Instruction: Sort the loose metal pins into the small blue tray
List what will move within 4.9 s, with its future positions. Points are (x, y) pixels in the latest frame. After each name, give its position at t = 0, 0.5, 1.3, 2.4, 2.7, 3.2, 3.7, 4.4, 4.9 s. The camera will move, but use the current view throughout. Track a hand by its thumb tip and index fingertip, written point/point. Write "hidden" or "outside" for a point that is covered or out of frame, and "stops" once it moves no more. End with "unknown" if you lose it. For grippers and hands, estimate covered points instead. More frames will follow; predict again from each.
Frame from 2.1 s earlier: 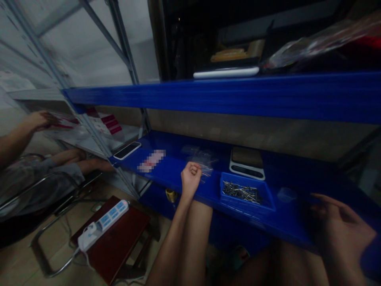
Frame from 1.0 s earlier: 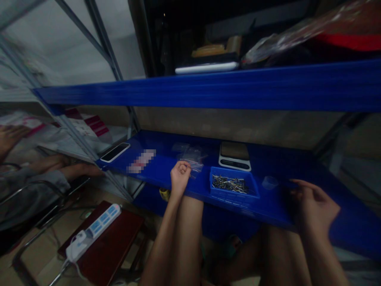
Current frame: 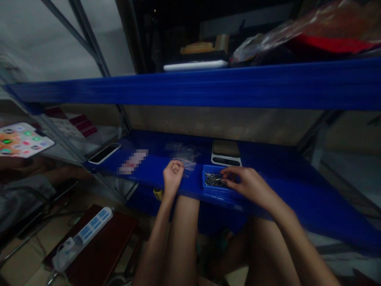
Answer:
left hand: (184, 165)/(182, 166) (185, 166)/(182, 166) (184, 166)/(183, 166) (184, 167)/(182, 166) (180, 163)/(178, 159) (166, 158)/(164, 159) (158, 159)/(153, 156) (174, 163)/(173, 163) (175, 165)/(176, 164)
right hand: (225, 179)/(221, 174) (222, 181)/(217, 178) (225, 175)/(221, 176) (304, 186)/(298, 179) (291, 186)/(288, 178) stops

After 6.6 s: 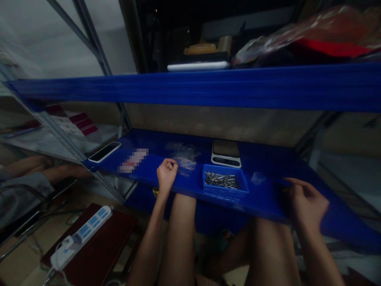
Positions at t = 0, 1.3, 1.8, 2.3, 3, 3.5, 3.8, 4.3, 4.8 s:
left hand: (176, 164)/(176, 164) (194, 159)/(191, 161) (196, 161)/(193, 162) (196, 161)/(194, 162) (197, 160)/(194, 162) (197, 160)/(195, 163) (197, 161)/(195, 163) (195, 159)/(193, 161) (156, 155)/(155, 160)
right hand: (291, 185)/(287, 179) (229, 183)/(220, 175) (227, 182)/(220, 179) (228, 172)/(224, 168) (304, 182)/(299, 179) (297, 184)/(295, 179) stops

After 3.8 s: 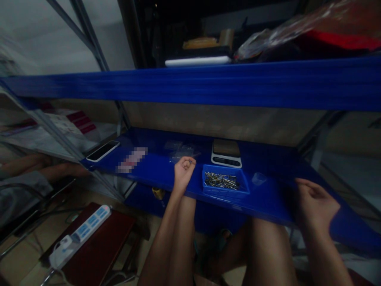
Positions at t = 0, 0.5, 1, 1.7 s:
left hand: (197, 161)/(194, 163) (195, 159)/(192, 161) (154, 155)/(154, 159) (167, 158)/(165, 160)

